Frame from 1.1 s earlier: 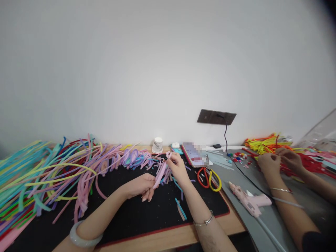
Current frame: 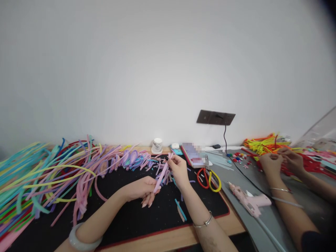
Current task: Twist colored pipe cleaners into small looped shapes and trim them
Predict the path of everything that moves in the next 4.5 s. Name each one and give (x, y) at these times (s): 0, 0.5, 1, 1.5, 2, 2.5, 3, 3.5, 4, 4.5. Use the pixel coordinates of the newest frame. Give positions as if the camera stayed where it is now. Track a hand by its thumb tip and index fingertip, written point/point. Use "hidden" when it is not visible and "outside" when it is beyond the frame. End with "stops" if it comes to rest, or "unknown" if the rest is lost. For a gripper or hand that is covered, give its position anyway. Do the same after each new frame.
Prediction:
bunch of pink pipe cleaners: (162, 176) (162, 179) (160, 180) (159, 181) (160, 179) (159, 163) (147, 162) (144, 161) (149, 163) (147, 165)
left hand: (163, 189)/(156, 194) (161, 195)/(155, 198) (158, 196)/(153, 201) (161, 196)/(152, 202) (161, 194)/(152, 200) (151, 166)/(148, 171) (152, 161)/(155, 159) (149, 159)/(150, 162) (153, 163)/(154, 169) (148, 158)/(148, 164)
right hand: (167, 158)/(166, 160) (166, 160)/(167, 159) (170, 161)/(170, 160) (166, 159)/(170, 162) (167, 161)/(171, 160) (172, 155)/(176, 158) (163, 160)/(166, 163) (156, 167)/(158, 167) (155, 168)/(155, 175) (153, 173)/(158, 178)

